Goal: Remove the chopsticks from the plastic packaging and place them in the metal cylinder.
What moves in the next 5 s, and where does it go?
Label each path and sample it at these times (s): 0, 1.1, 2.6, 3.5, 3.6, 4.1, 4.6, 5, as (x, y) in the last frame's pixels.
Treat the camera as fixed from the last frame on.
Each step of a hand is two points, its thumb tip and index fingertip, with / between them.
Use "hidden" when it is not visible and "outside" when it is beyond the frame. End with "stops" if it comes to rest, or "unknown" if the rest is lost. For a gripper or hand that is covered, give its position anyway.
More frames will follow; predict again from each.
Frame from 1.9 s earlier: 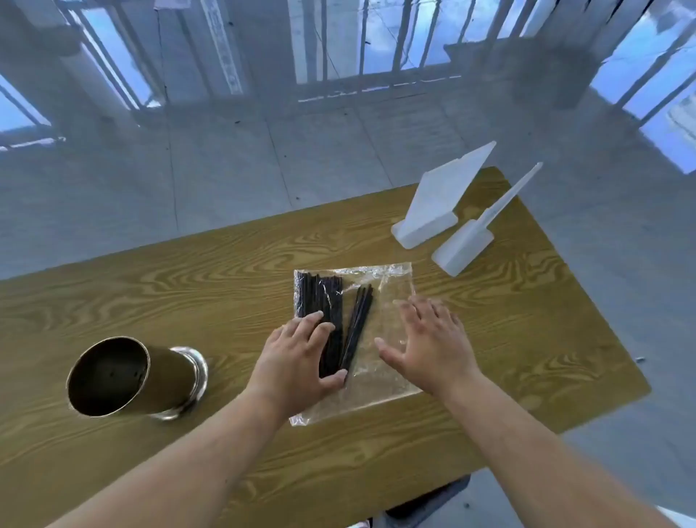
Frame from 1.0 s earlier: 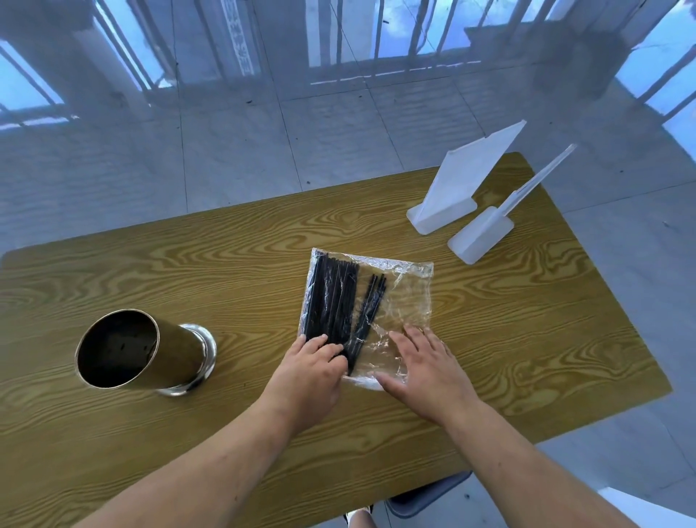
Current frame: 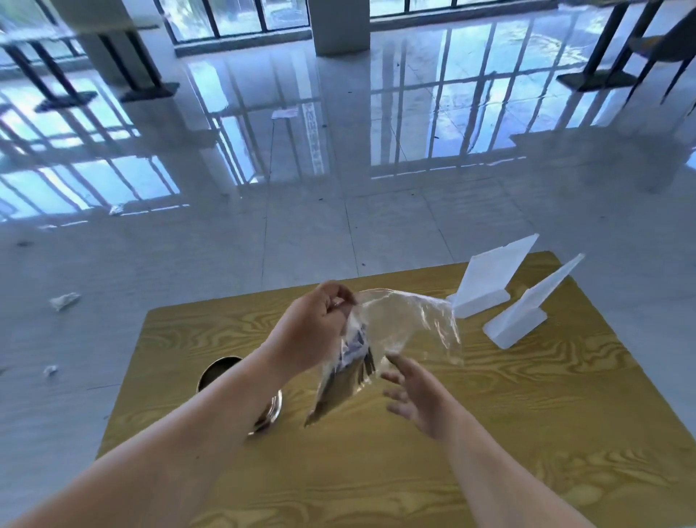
clear plastic bag: (383, 337) (209, 190) (174, 221) (179, 212) (176, 213) (139, 182) (220, 270) (247, 307)
bunch of black chopsticks: (344, 379) (269, 248) (275, 279) (262, 274) (257, 279) (245, 256) (309, 325) (338, 352)
left hand: (344, 306)/(355, 307) outside/(33, 137) outside/(16, 185) (17, 197)/(47, 200) (20, 199)/(49, 204) outside (95, 253)/(100, 257) (144, 304)/(149, 310)
right hand: (383, 356)/(386, 360) (271, 209)/(284, 195) (306, 120)/(292, 138) (331, 131)/(318, 145) (325, 136)/(304, 144) (306, 76)/(281, 92) (327, 206)/(314, 217) (339, 246)/(319, 257)

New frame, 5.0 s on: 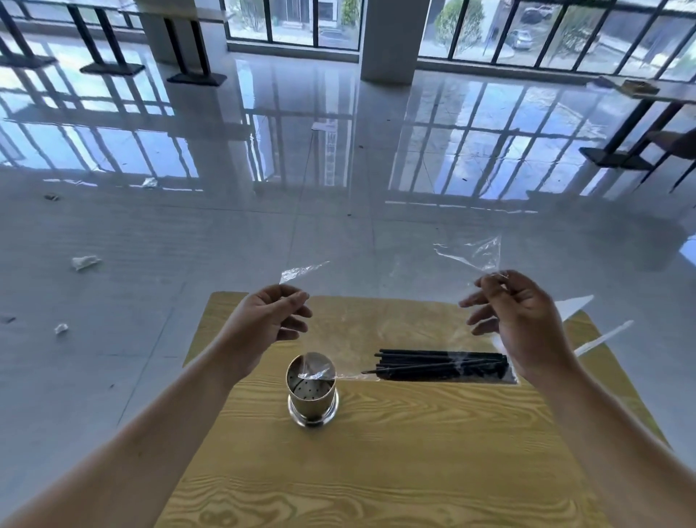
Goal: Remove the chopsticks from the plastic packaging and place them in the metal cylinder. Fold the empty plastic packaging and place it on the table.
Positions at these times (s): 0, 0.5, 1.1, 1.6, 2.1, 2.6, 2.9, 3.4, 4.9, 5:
clear plastic bag: (397, 314) (370, 308) (347, 300) (388, 292) (446, 296) (434, 279) (404, 260) (406, 273) (467, 332) (470, 346)
bunch of black chopsticks: (442, 366) (392, 361) (314, 372) stops
left hand: (307, 294)/(306, 299) (278, 321)/(280, 323) (268, 332)/(269, 337) (296, 324)/(286, 324) (351, 323)/(324, 311) (396, 291)/(382, 286) (360, 268)/(357, 260) (388, 247)/(393, 240) (400, 263)/(410, 279) (416, 304)/(417, 290)
right hand: (484, 279)/(474, 286) (424, 265)/(420, 276) (371, 240)/(374, 255) (439, 228)/(434, 240) (556, 259)/(544, 266) (514, 300)/(511, 297) (477, 312)/(478, 311) (495, 274)/(486, 264) (529, 310)/(528, 305) (523, 334)/(519, 306)

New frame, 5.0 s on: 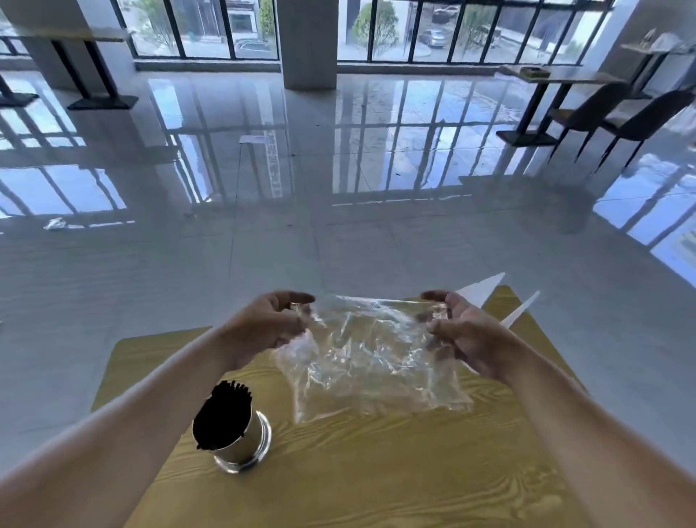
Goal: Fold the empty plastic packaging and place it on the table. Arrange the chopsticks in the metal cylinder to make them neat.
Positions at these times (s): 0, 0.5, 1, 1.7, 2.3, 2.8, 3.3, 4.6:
clear plastic bag: (375, 354) (381, 397) (377, 413) (368, 412) (368, 415) (367, 414) (367, 413) (349, 424)
left hand: (310, 322)/(314, 305) (325, 376)/(327, 360) (367, 413)/(344, 373) (367, 431)/(351, 393) (366, 434)/(350, 398) (365, 435)/(350, 397) (369, 429)/(353, 395) (233, 398)/(225, 382)
right hand: (427, 330)/(421, 302) (433, 403)/(428, 400) (392, 413)/(405, 371) (373, 424)/(376, 387) (374, 427)/(377, 392) (373, 428)/(376, 392) (372, 424)/(375, 389) (231, 405)/(223, 398)

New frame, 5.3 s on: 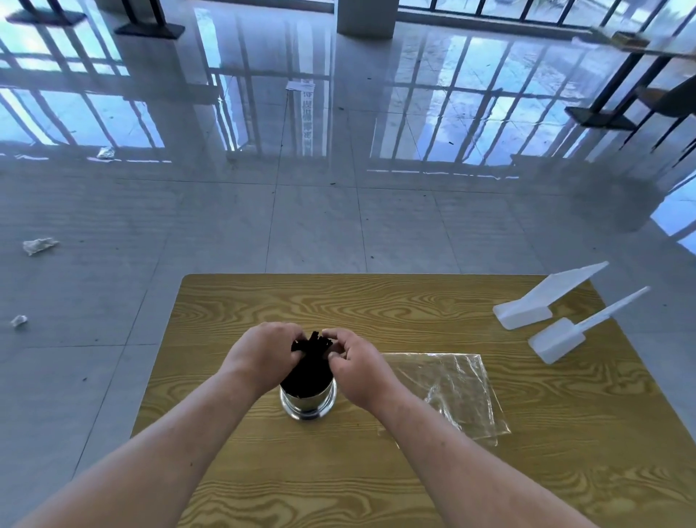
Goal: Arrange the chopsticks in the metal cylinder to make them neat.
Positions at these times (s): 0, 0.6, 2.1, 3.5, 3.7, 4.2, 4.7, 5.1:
bunch of black chopsticks: (309, 361) (304, 360) (309, 356) (318, 288) (328, 299) (303, 366) (307, 366) (302, 356)
left hand: (299, 350)/(304, 345) (298, 331)/(297, 330) (296, 361)/(275, 337) (275, 293)/(275, 296) (289, 316)/(288, 320) (290, 342)/(279, 326) (311, 340)/(310, 337) (297, 320)/(293, 319)
right hand: (332, 353)/(318, 334) (339, 351)/(328, 341) (304, 326)/(313, 344) (321, 274)/(315, 300) (338, 273)/(323, 294) (295, 343)/(303, 340) (326, 353)/(327, 348) (331, 339)/(330, 339)

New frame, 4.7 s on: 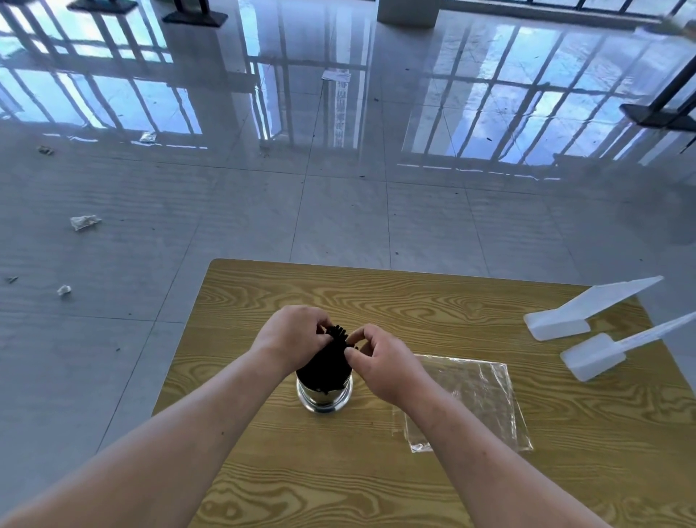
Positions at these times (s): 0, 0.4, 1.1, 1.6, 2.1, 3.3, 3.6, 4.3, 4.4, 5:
bunch of black chopsticks: (325, 359) (321, 350) (338, 276) (339, 332) (333, 354) (296, 275) (335, 283) (325, 356) (323, 360) (336, 360)
left hand: (330, 334)/(330, 331) (318, 313)/(314, 312) (283, 257)/(285, 258) (301, 341)/(297, 338) (345, 409)/(339, 368) (279, 247)/(278, 243) (287, 270)/(285, 271) (306, 333)/(300, 325) (312, 336)/(306, 323) (339, 349)/(344, 332)
right hand: (345, 349)/(346, 344) (351, 335)/(350, 335) (345, 267)/(330, 286) (341, 295)/(344, 324) (351, 330)/(352, 341) (369, 329)/(355, 334) (358, 275)/(336, 300) (321, 335)/(332, 341) (333, 326)/(340, 330) (353, 349)/(345, 345)

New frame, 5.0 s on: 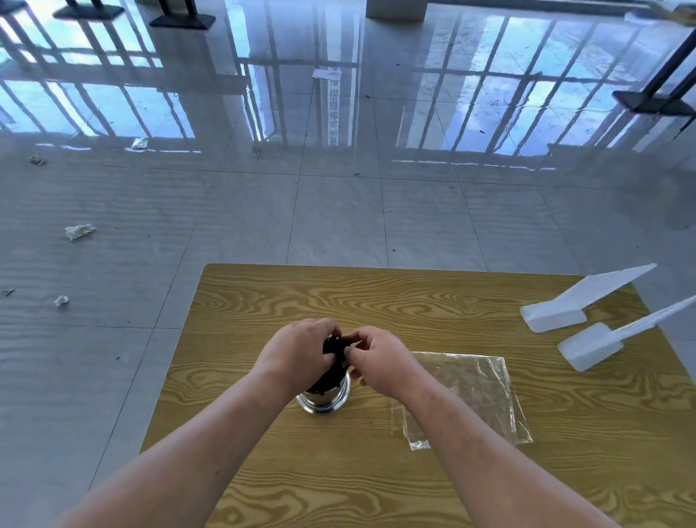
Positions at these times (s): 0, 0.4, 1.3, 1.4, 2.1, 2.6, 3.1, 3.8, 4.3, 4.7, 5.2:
bunch of black chopsticks: (331, 361) (329, 366) (309, 339) (303, 329) (352, 287) (334, 339) (319, 358) (322, 362) (316, 354) (289, 311) (330, 282)
left hand: (333, 351)/(338, 333) (332, 345)/(336, 341) (296, 289)/(291, 286) (287, 277)/(281, 272) (295, 288)/(295, 290) (299, 336)/(295, 334) (322, 343)/(308, 313) (323, 340)/(328, 335) (313, 329)/(310, 327) (288, 286)/(277, 284) (286, 285)/(287, 286)
right hand: (347, 349)/(340, 346) (348, 352)/(342, 349) (362, 333)/(352, 335) (364, 334)/(352, 335) (354, 257)/(339, 268) (330, 316)/(335, 338) (338, 343)/(337, 343) (342, 351)/(337, 344) (340, 345)/(336, 342) (350, 330)/(340, 336) (351, 266)/(332, 288)

